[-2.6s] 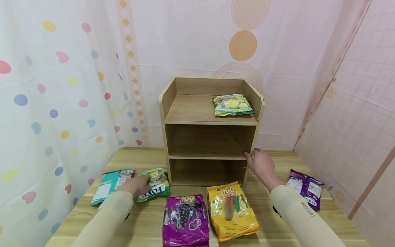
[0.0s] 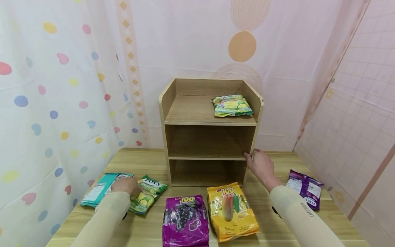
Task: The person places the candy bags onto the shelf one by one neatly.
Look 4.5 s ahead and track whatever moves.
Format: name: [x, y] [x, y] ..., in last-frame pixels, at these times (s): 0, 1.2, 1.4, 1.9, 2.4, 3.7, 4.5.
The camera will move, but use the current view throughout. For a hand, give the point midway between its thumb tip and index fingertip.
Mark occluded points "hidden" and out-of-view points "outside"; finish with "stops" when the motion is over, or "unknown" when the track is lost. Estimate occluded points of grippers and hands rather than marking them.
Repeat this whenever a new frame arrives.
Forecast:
green Fox's candy bag: [147, 194] [146, 191] [147, 191] [148, 190] [148, 188] [148, 166] [147, 150]
left hand: [131, 187] [131, 189] [132, 189] [133, 187] [132, 185] [133, 164] [130, 152]

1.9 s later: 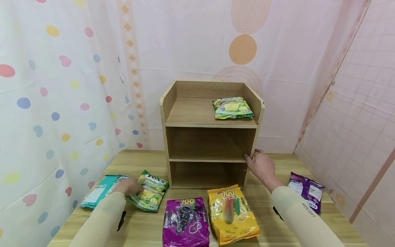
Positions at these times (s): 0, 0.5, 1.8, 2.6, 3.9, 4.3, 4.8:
green Fox's candy bag: [148, 191] [148, 190] [148, 168] [148, 151] [135, 127] [136, 122] [154, 119]
left hand: [133, 189] [132, 186] [133, 166] [131, 153] [117, 133] [117, 128] [135, 124]

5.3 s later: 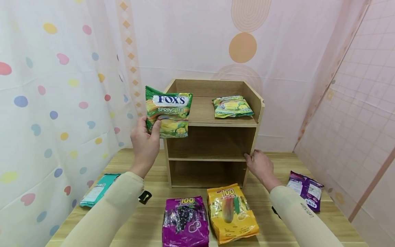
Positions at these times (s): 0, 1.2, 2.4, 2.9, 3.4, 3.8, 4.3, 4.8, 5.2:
green Fox's candy bag: [169, 114] [195, 117] [189, 113] [188, 112] [188, 111] [188, 109] stops
left hand: [149, 118] [171, 106] [187, 122] [187, 126] [189, 125] stops

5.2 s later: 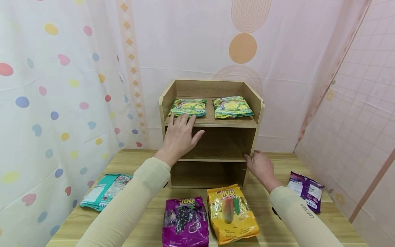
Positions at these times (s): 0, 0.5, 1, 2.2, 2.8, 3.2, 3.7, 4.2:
left hand: [191, 123] [190, 126] [185, 128] [166, 132] [159, 138] [155, 140] [148, 142] [136, 146]

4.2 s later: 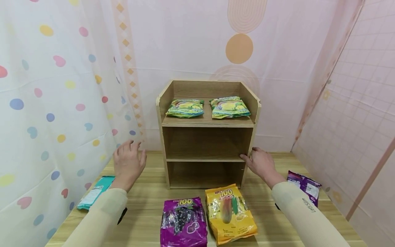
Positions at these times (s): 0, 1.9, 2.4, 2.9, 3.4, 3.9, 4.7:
teal Fox's candy bag: [101, 192] [111, 194] [110, 194] [110, 194] [113, 191] [115, 188] [124, 171]
left hand: [134, 147] [93, 190] unknown

